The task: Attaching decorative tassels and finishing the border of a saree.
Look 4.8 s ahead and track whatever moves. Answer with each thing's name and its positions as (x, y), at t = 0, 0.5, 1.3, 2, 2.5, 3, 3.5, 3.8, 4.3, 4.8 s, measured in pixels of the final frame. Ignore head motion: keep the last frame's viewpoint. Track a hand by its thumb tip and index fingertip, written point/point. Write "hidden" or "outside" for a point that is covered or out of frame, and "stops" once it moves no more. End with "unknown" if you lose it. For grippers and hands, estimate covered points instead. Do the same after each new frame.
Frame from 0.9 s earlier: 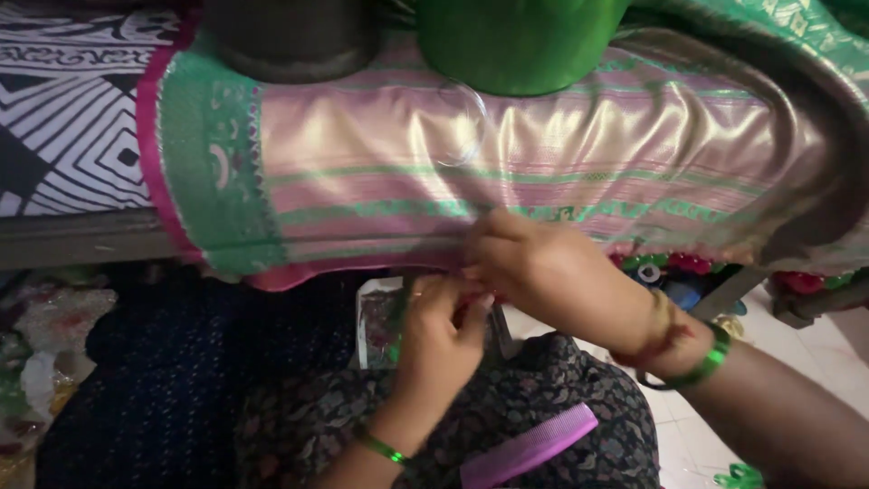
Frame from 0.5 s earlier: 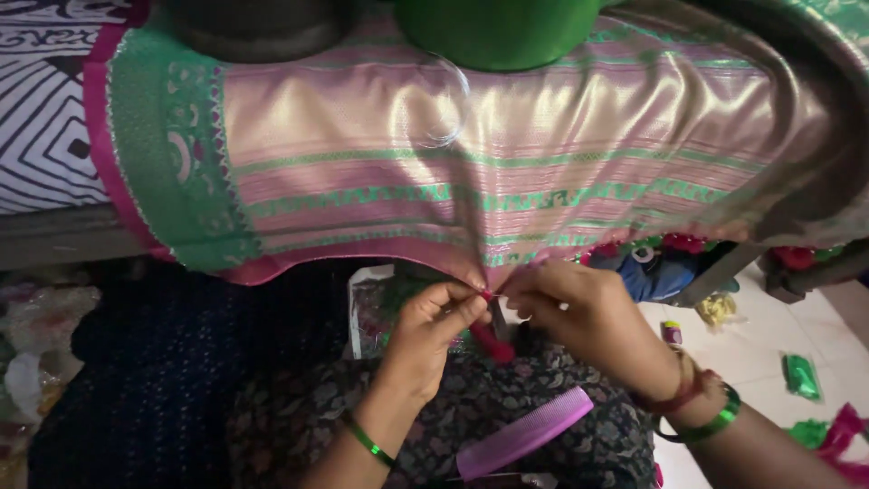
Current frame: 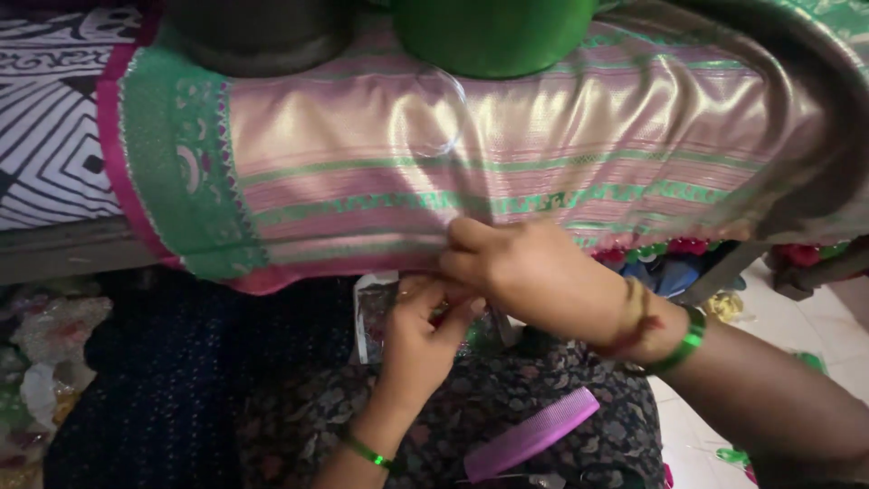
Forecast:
dark pink thread tassel: (480, 336) (471, 330) (477, 327) (483, 324) (483, 309) (489, 288) (483, 324) (485, 315) (489, 300) (492, 285)
left hand: (478, 304)/(469, 292) (476, 303)/(480, 303) (469, 307)/(462, 282) (482, 299)/(468, 292) (476, 293)/(467, 289) (491, 305)/(489, 295) (474, 302)/(473, 299) (479, 299)/(476, 291) (488, 317)/(491, 310) (493, 312)/(498, 294)
right hand: (472, 294)/(451, 287) (494, 323)/(485, 299) (481, 289)/(461, 275) (501, 286)/(499, 296) (493, 293)/(492, 293) (525, 320)/(513, 305) (497, 317)/(480, 286) (511, 304)/(496, 282) (511, 277)/(502, 266) (512, 302)/(512, 294)

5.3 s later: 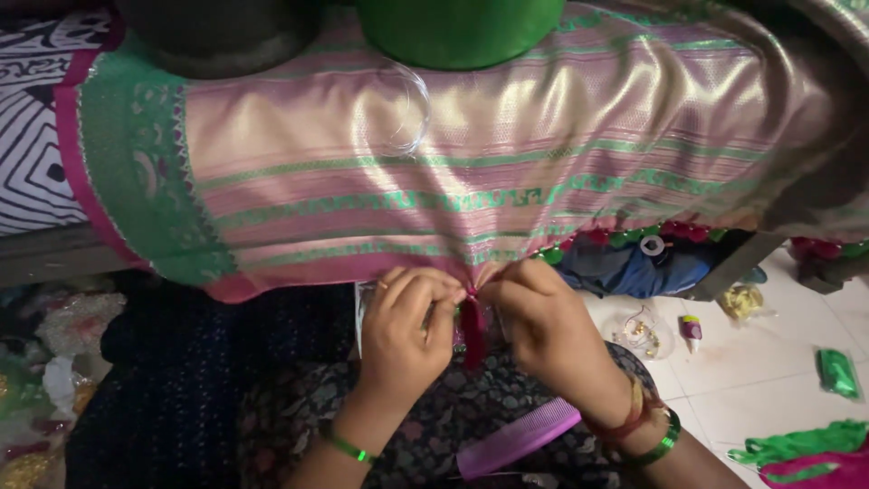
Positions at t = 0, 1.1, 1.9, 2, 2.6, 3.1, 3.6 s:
dark pink thread tassel: (472, 330) (450, 331) (455, 327) (457, 327) (470, 298) (467, 329) (472, 291)
left hand: (456, 293)/(454, 295) (454, 301)/(451, 297) (472, 318)/(468, 311) (459, 297)/(448, 299) (468, 323)/(464, 319) (458, 312)/(453, 310) (204, 117)/(156, 82)
right hand: (506, 310)/(483, 293) (473, 301)/(465, 265) (487, 313)/(483, 307) (498, 301)/(501, 297) (482, 338)/(485, 331) (501, 278)/(501, 290) (664, 71)/(675, 33)

